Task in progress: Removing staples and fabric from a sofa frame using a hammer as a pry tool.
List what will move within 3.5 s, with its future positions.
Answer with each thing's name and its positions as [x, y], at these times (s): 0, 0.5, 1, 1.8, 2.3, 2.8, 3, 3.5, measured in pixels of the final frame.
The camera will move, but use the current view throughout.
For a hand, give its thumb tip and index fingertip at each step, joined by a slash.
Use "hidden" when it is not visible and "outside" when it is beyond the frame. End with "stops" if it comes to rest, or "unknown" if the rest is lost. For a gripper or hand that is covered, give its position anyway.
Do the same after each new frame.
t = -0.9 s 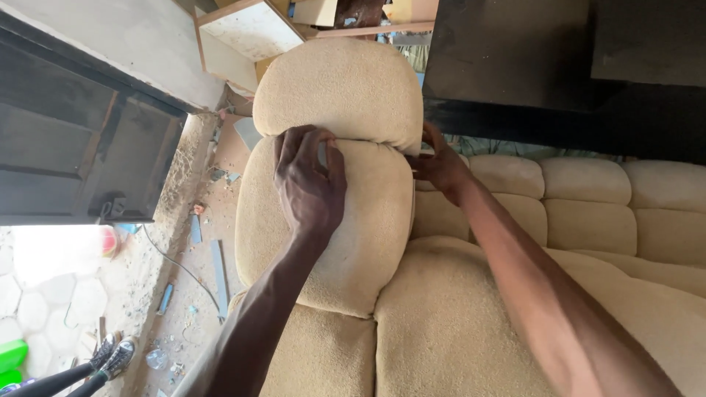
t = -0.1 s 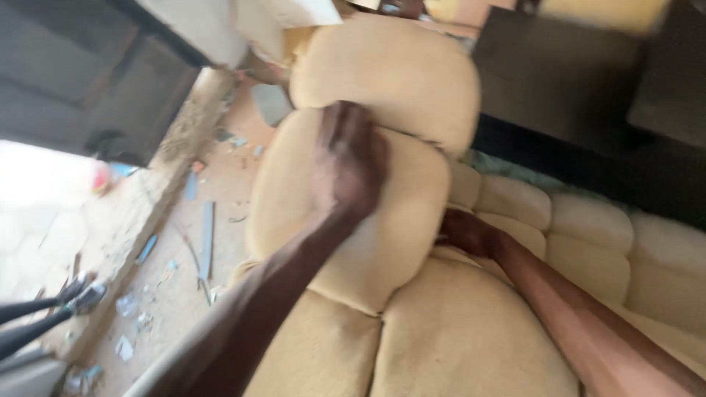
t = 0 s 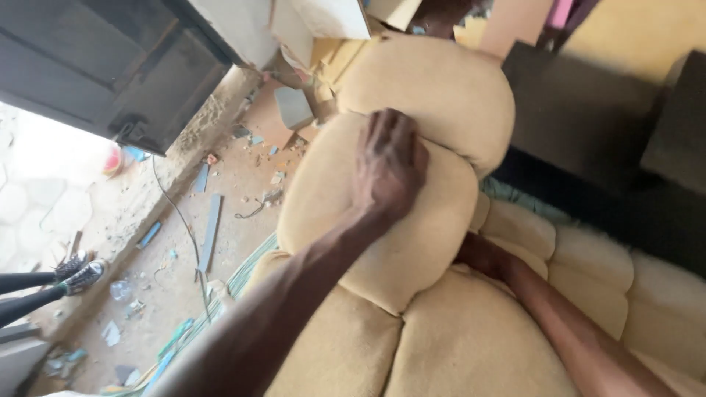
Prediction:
left hand: [415, 146]/[415, 144] [377, 228]/[359, 172] [235, 233]/[273, 211] [229, 255]/[255, 248] [239, 274]/[255, 255] [295, 380]/[303, 323] outside/[347, 361] outside/[365, 375]
right hand: [449, 241]/[442, 240] [419, 274]/[450, 230] [274, 258]/[283, 188] [308, 275]/[318, 208] [308, 310]/[367, 264] outside outside outside

